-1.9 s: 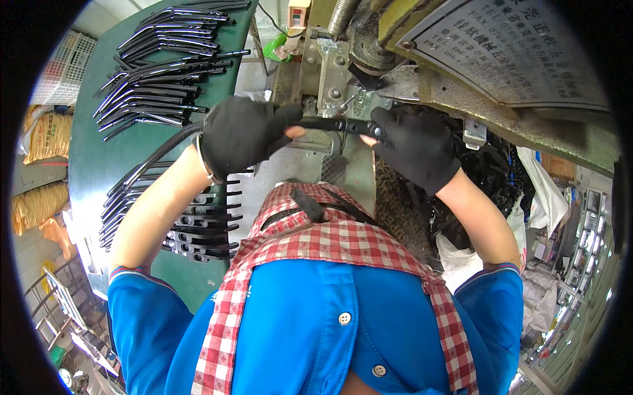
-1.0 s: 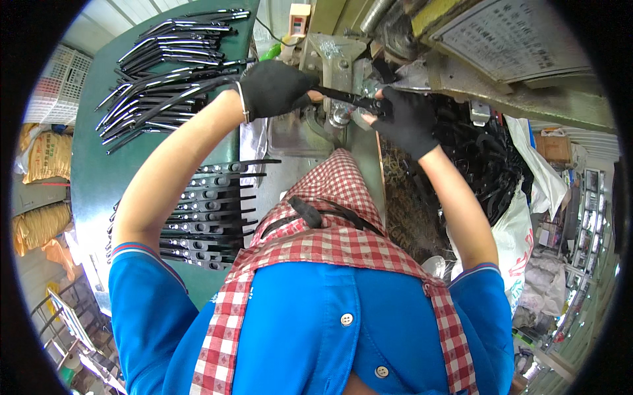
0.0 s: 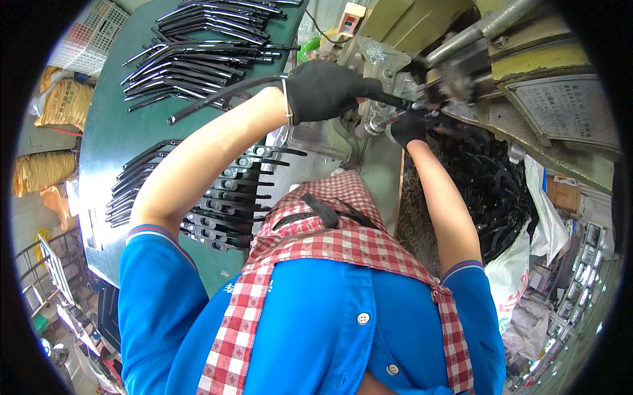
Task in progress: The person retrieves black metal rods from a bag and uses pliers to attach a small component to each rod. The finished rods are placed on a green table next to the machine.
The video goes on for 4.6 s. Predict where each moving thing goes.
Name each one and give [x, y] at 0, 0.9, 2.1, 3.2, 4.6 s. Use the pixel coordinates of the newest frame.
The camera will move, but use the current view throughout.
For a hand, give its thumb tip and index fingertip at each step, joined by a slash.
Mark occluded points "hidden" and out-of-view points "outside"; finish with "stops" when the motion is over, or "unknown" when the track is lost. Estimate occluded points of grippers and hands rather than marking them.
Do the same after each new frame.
bent black rod with plastic end piece: [326, 84] [201, 152] [222, 153] stops
bent black metal rod: hidden [179, 97] [214, 102] [291, 127] [294, 73]
black plastic end piece: hidden hidden [467, 180] [427, 161] [420, 122]
left hand: [356, 104]/[369, 93] [181, 146]/[182, 136] [213, 106]/[227, 93] [334, 147]/[314, 136] [349, 100]/[344, 83]
right hand: [390, 119]/[395, 111] [415, 104]/[413, 102] [461, 178]/[464, 182] [435, 148]/[426, 154] [422, 125]/[413, 132]

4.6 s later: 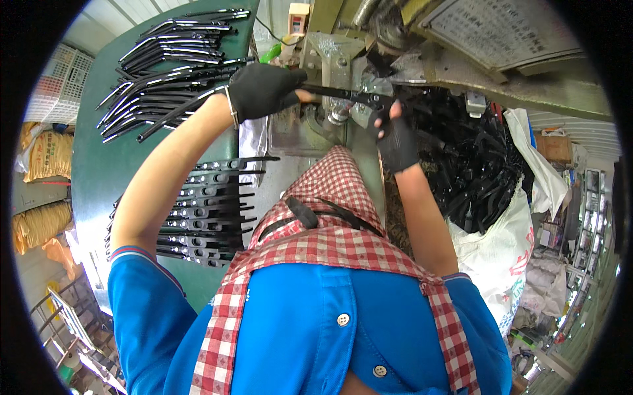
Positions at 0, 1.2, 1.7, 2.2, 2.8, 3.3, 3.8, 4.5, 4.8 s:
bent black metal rod: [247, 85] [161, 180] [154, 184] [159, 188] hidden hidden hidden hidden hidden
black plastic end piece: [386, 103] [255, 165] [220, 180] [216, 184] [216, 184] hidden hidden hidden hidden
bent black metal rod: [144, 126] [144, 126] [144, 126] [148, 134] [127, 189] [241, 143] [261, 153] stops
black plastic end piece: hidden hidden hidden hidden [412, 115] [431, 116] [420, 120] [422, 118] [411, 125]
left hand: [303, 97]/[296, 83] [189, 178]/[196, 167] [164, 167]/[162, 164] [167, 133]/[161, 132] [133, 179]/[136, 183] [191, 175]/[190, 175] [210, 182]/[209, 199] [211, 179]/[210, 193] [218, 177]/[217, 182]
right hand: [384, 105]/[378, 114] [357, 106]/[364, 102] [366, 100]/[368, 100] [365, 87]/[363, 85] [404, 125]/[411, 118] [450, 111]/[440, 105] [463, 96]/[452, 99] [462, 89]/[455, 108] [447, 91]/[445, 111]

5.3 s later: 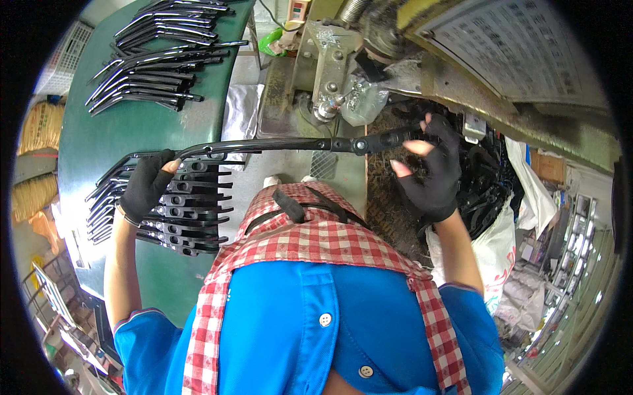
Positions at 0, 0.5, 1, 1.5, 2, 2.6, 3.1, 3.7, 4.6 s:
bent black metal rod: [228, 146] [222, 136] [233, 144] [229, 95] [237, 73] [243, 63] [239, 70] [140, 168] [153, 163]
black plastic end piece: [386, 142] [386, 158] [388, 151] [391, 107] [381, 105] [376, 113] [380, 111] [193, 177] [200, 162]
left hand: [175, 161]/[170, 165] [171, 145]/[162, 158] [186, 157]/[175, 167] [182, 108]/[173, 118] [193, 79]/[183, 90] [245, 72]/[250, 63] [273, 80]/[276, 61] [155, 166]/[159, 156] [146, 90]/[144, 92]
right hand: [405, 154]/[416, 143] [384, 173]/[394, 160] [375, 163]/[385, 144] [374, 121]/[385, 108] [364, 126]/[377, 114] [354, 168]/[356, 162] [351, 128]/[353, 125] [356, 98]/[360, 97] [358, 86]/[355, 81]

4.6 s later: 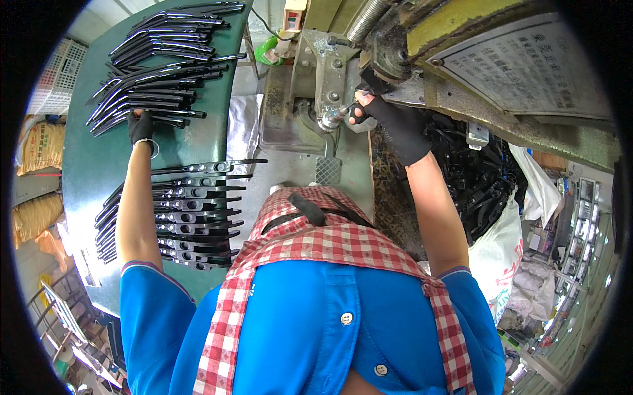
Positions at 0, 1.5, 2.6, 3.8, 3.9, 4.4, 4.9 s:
bent black metal rod: [136, 115] [134, 159] [148, 146] [229, 153] [238, 150] [246, 159] [240, 158]
black plastic end piece: hidden hidden hidden [429, 138] [427, 137] [411, 138] [389, 134]
left hand: [146, 109]/[144, 111] [147, 165]/[138, 156] [161, 157]/[152, 146] [186, 180]/[180, 179] [191, 177]/[187, 176] [189, 182]/[185, 190] [192, 180]/[190, 186]
right hand: [359, 96]/[355, 90] [351, 119]/[349, 105] [353, 103]/[360, 90] [477, 134]/[467, 124] [479, 134]/[468, 125] [466, 132]/[452, 119] [409, 135]/[418, 124]

